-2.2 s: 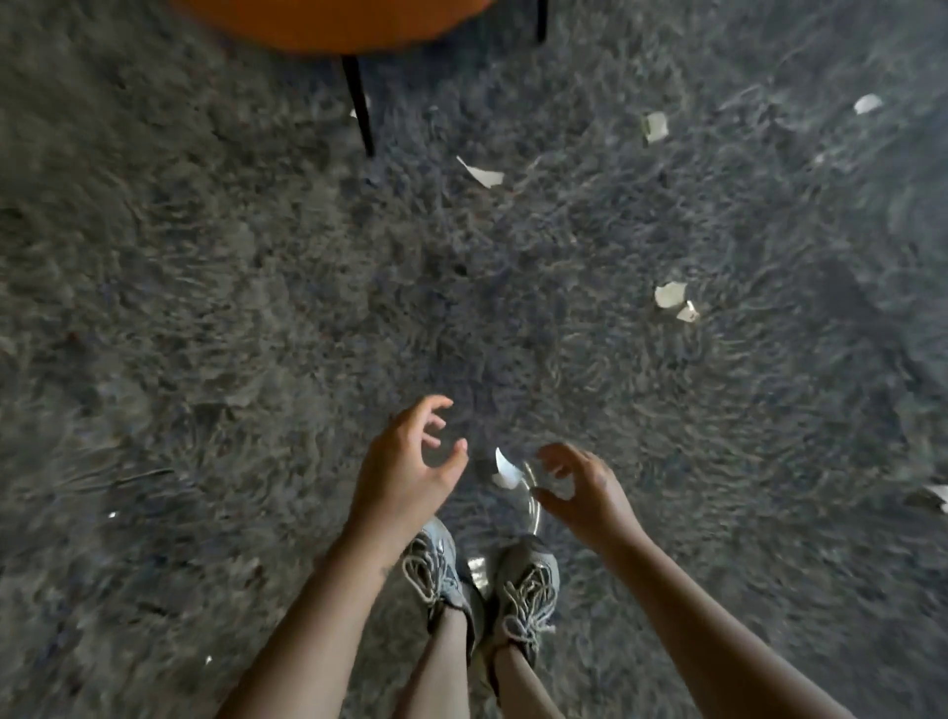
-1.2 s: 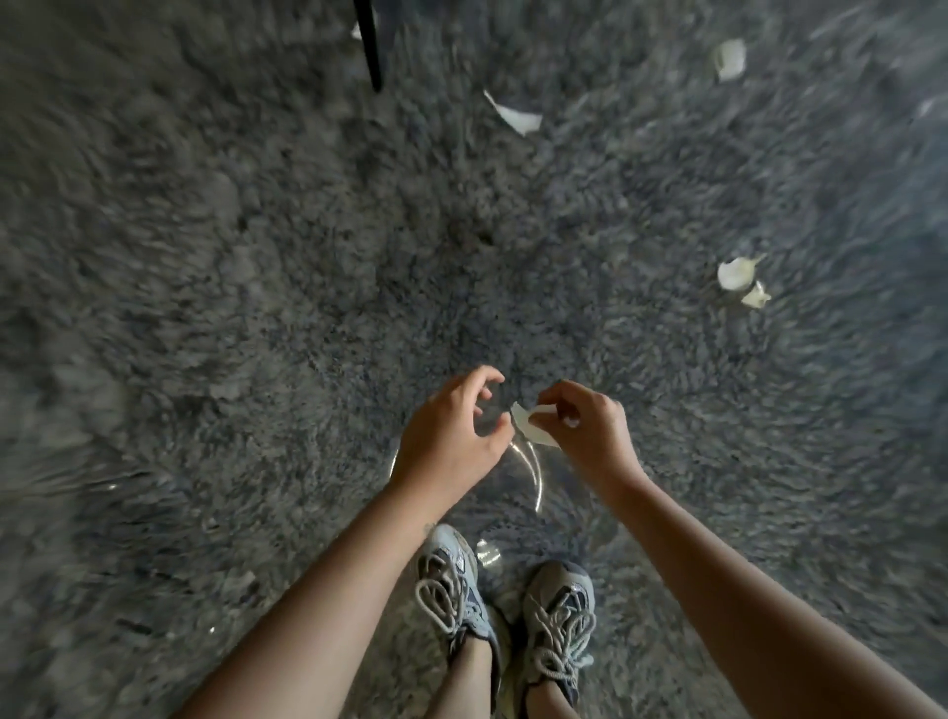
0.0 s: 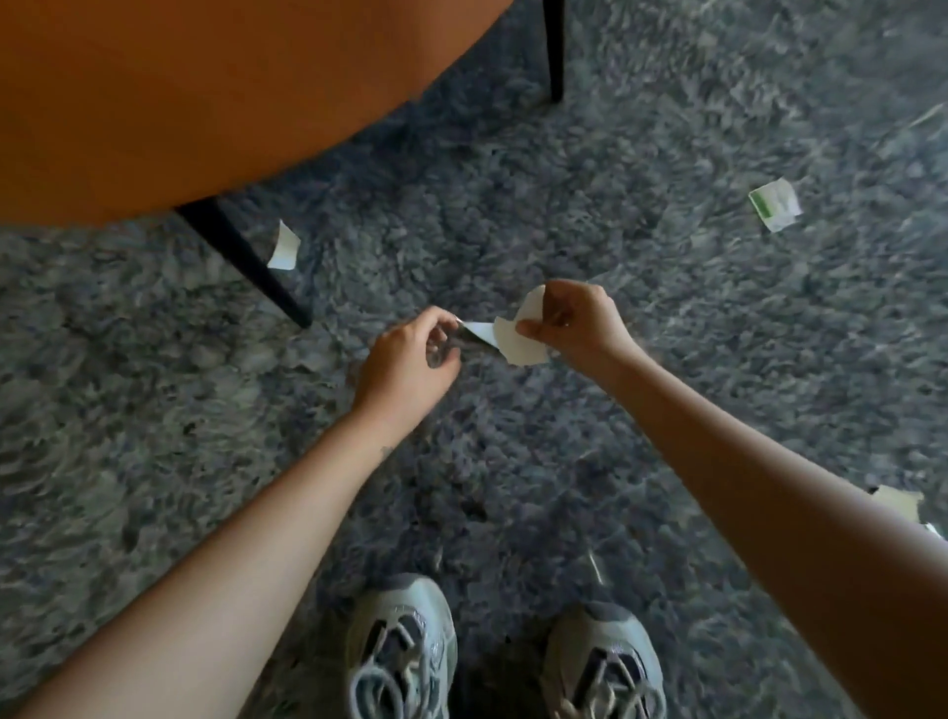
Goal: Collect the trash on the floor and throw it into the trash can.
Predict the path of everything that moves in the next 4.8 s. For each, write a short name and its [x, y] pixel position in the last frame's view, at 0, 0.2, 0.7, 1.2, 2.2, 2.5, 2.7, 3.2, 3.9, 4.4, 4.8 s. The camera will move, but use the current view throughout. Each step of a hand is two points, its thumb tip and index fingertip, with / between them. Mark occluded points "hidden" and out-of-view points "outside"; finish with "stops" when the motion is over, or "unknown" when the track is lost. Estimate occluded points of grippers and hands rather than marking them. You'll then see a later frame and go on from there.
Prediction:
bunch of torn paper cup scraps: [523, 335] [497, 333] [495, 331] [493, 334] [495, 339] [498, 347] [506, 345] [518, 301] [646, 292] [679, 252] [743, 257]
pointed paper scrap: [480, 332] [471, 330] [474, 330] [472, 332] [474, 334] [475, 336] [484, 332] [510, 269] hidden hidden hidden
white rectangular paper scrap: [284, 248] [284, 248] [284, 248] [284, 248] [352, 253] [372, 255] [388, 272] [484, 320] [631, 305] [667, 265] [730, 272]
paper scrap with green stripe: [775, 205] [775, 205] [775, 205] [775, 205] [775, 205] [775, 205] [775, 205] [775, 205] [775, 205] [771, 201] [802, 244]
left hand: [453, 348]/[456, 330] [446, 319]/[442, 304] [422, 292]/[418, 277] [354, 243]/[317, 219] [323, 239]/[323, 224] [375, 257]/[351, 223] [394, 274]/[378, 258] [477, 294]/[474, 284] [646, 281]/[644, 266] [684, 234]/[686, 221] [751, 242]/[755, 230]
right hand: [516, 326]/[545, 324] [489, 325]/[514, 316] [487, 317]/[492, 291] [486, 326]/[492, 295] [488, 331]/[493, 297] [492, 341]/[493, 309] [497, 340]/[496, 318] [509, 300]/[521, 289] [684, 295]/[700, 281] [767, 202]/[796, 189] [790, 250]/[828, 252]

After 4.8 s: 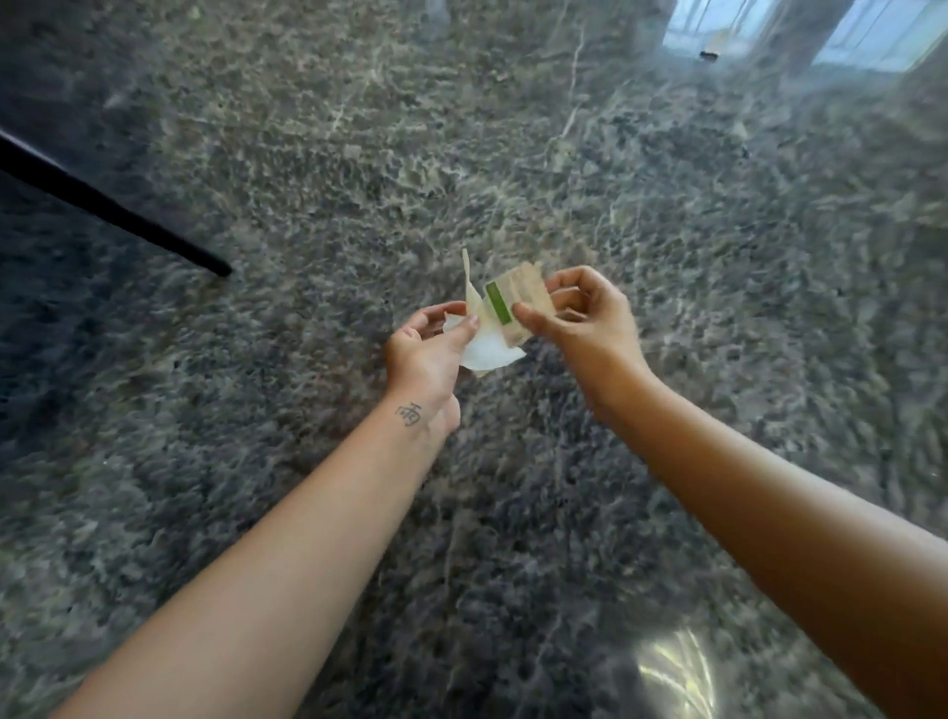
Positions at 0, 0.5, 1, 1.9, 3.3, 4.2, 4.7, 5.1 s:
bunch of torn paper cup scraps: [480, 338] [674, 377] [731, 453] [776, 491] [712, 450] outside outside outside
paper scrap with green stripe: [517, 301] [660, 362] [716, 435] [764, 488] [689, 431] hidden hidden hidden
round paper cup bottom: [787, 535] [787, 535] [797, 520] [847, 575] [735, 591] outside hidden outside
small white paper scrap: [859, 531] [859, 531] [811, 507] [792, 479] hidden hidden hidden hidden
left hand: [478, 318]/[468, 309] [672, 363]/[685, 345] [724, 435]/[737, 422] [786, 460]/[804, 466] [717, 439]/[721, 419] outside outside outside
right hand: [514, 309]/[544, 297] [758, 392]/[779, 379] [786, 533]/[827, 507] [839, 495]/[838, 492] [690, 600]/[695, 535] outside unknown

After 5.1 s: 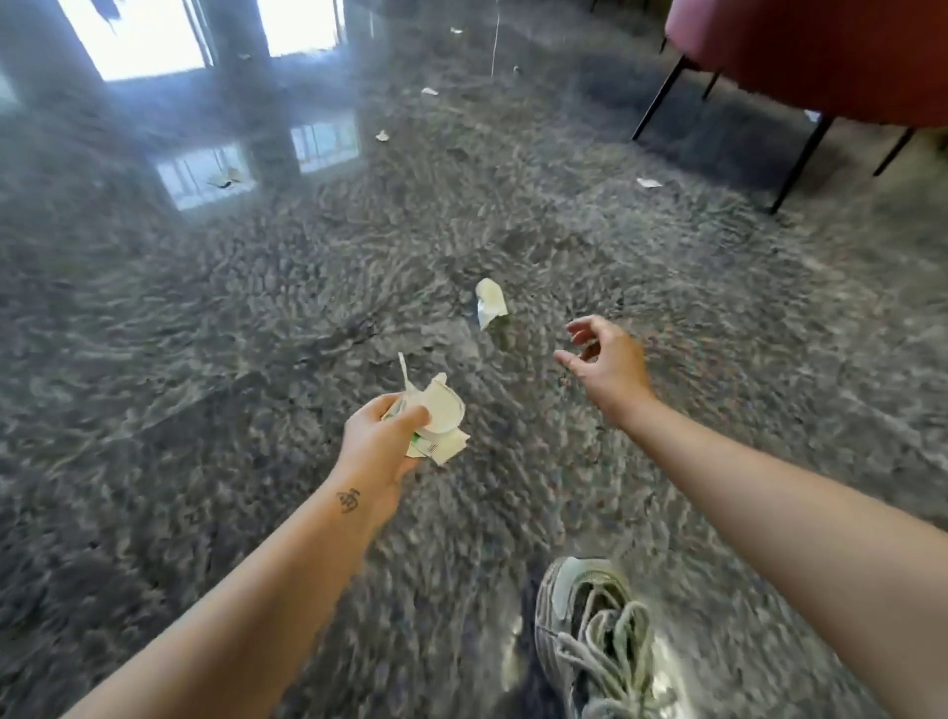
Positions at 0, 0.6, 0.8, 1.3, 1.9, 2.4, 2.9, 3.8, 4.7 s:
bunch of torn paper cup scraps: [434, 420] [457, 308] [450, 292] [488, 245] outside outside outside [602, 125] outside
round paper cup bottom: [438, 408] [460, 302] [452, 286] hidden hidden hidden hidden hidden hidden
large curved paper cup piece: [490, 301] [484, 303] [484, 291] [504, 226] outside outside outside [599, 128] hidden
four-sided paper scrap: [649, 182] [649, 182] [649, 182] [649, 182] [649, 182] [649, 182] [649, 182] [642, 190] outside
left hand: [424, 412]/[427, 397] [453, 307]/[453, 295] [445, 290]/[444, 281] [494, 241]/[493, 231] outside outside outside [609, 129]/[598, 121] outside
right hand: [553, 352]/[564, 332] [478, 304]/[499, 292] [483, 291]/[495, 283] [503, 222]/[509, 227] outside outside [705, 51]/[708, 55] [648, 186]/[652, 185] outside

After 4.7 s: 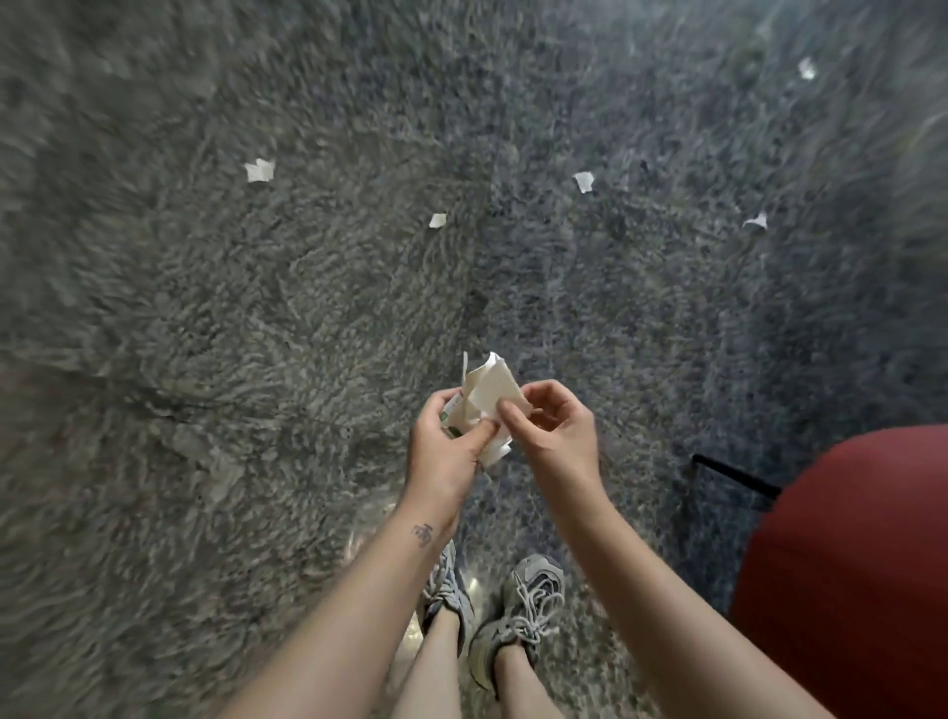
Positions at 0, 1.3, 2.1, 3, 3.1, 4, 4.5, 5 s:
bunch of torn paper cup scraps: [483, 406] [365, 139] [387, 134] outside [627, 9] [682, 126] [638, 86] [579, 127]
small white paper scrap: [437, 221] [437, 221] [430, 128] [565, 5] [606, 14] hidden hidden hidden
small triangular paper scrap: [758, 221] [758, 221] [758, 221] [758, 221] [758, 221] [759, 224] [662, 158] [703, 122]
left hand: [497, 414]/[481, 391] [367, 137]/[360, 131] [390, 129]/[384, 130] [593, 4]/[586, 8] [632, 13]/[626, 18] [691, 122]/[683, 124] [649, 79]/[637, 85] [583, 120]/[577, 124]
right hand: [496, 403]/[512, 403] [441, 199]/[446, 196] [437, 135]/[436, 128] [584, 13]/outside [625, 18]/[650, 9] [758, 217]/[769, 224] [660, 160]/[660, 162] [587, 182]/[588, 166]

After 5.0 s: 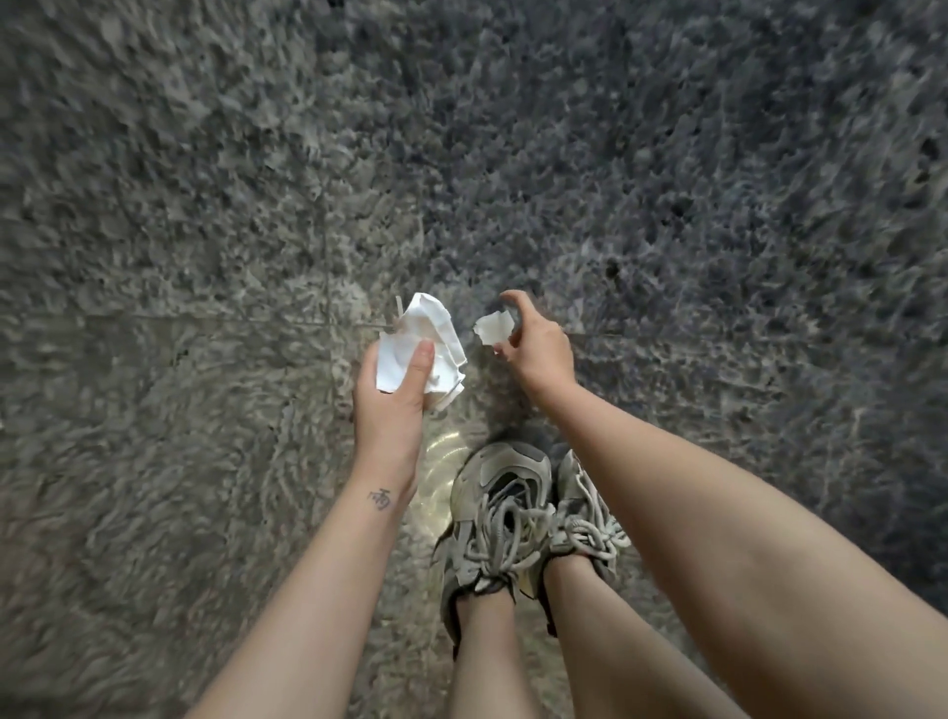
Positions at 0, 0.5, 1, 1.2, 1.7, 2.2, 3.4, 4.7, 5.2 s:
bunch of torn paper cup scraps: [424, 350] [424, 341] hidden hidden outside outside hidden outside outside
small triangular paper scrap: [754, 260] outside outside outside outside hidden hidden hidden hidden
squarish white paper scrap: [493, 328] [498, 332] outside outside outside outside hidden outside outside
right hand: [499, 342]/[502, 300] [524, 329]/[520, 328] outside outside outside outside unknown

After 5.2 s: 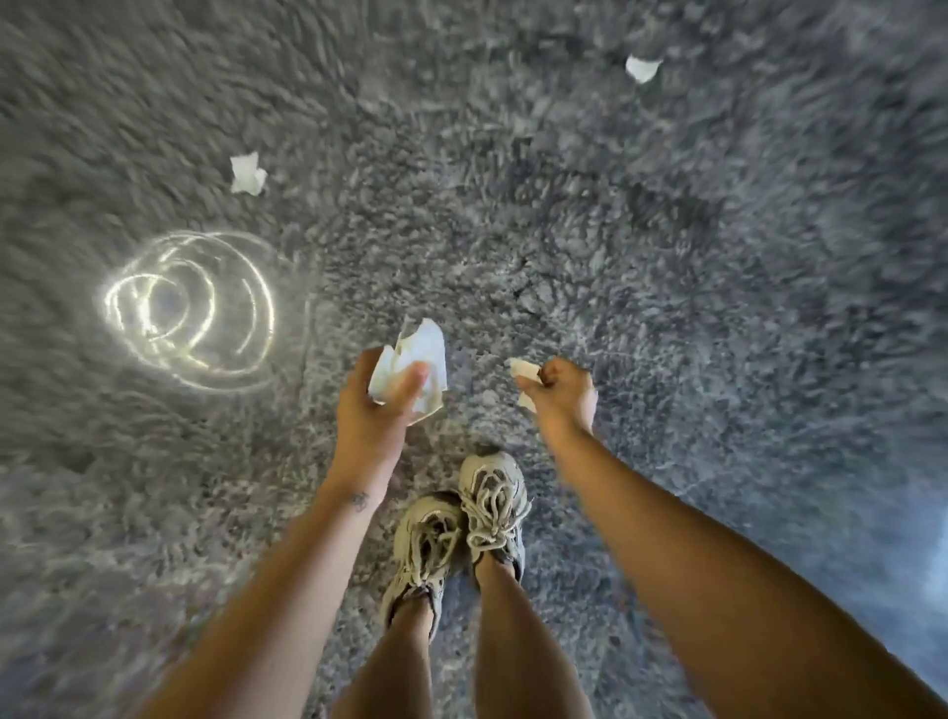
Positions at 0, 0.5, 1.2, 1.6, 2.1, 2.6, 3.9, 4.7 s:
bunch of torn paper cup scraps: [413, 369] [92, 150] [126, 164] [80, 112] outside outside outside outside
squarish white paper scrap: [524, 375] [288, 149] [252, 189] [225, 137] outside outside outside outside
jagged paper scrap: [247, 173] [247, 173] [238, 183] [220, 133] outside hidden hidden hidden
white paper scrap: [641, 68] [641, 68] [641, 68] [641, 68] [641, 68] [641, 68] hidden outside
left hand: [420, 360]/[415, 351] [101, 130]/[99, 145] [128, 144]/[128, 154] [85, 98]/[77, 98] outside outside outside outside
right hand: [514, 374]/[537, 384] [277, 161]/[298, 158] [247, 183]/[249, 183] [221, 128]/[228, 129] outside outside outside outside

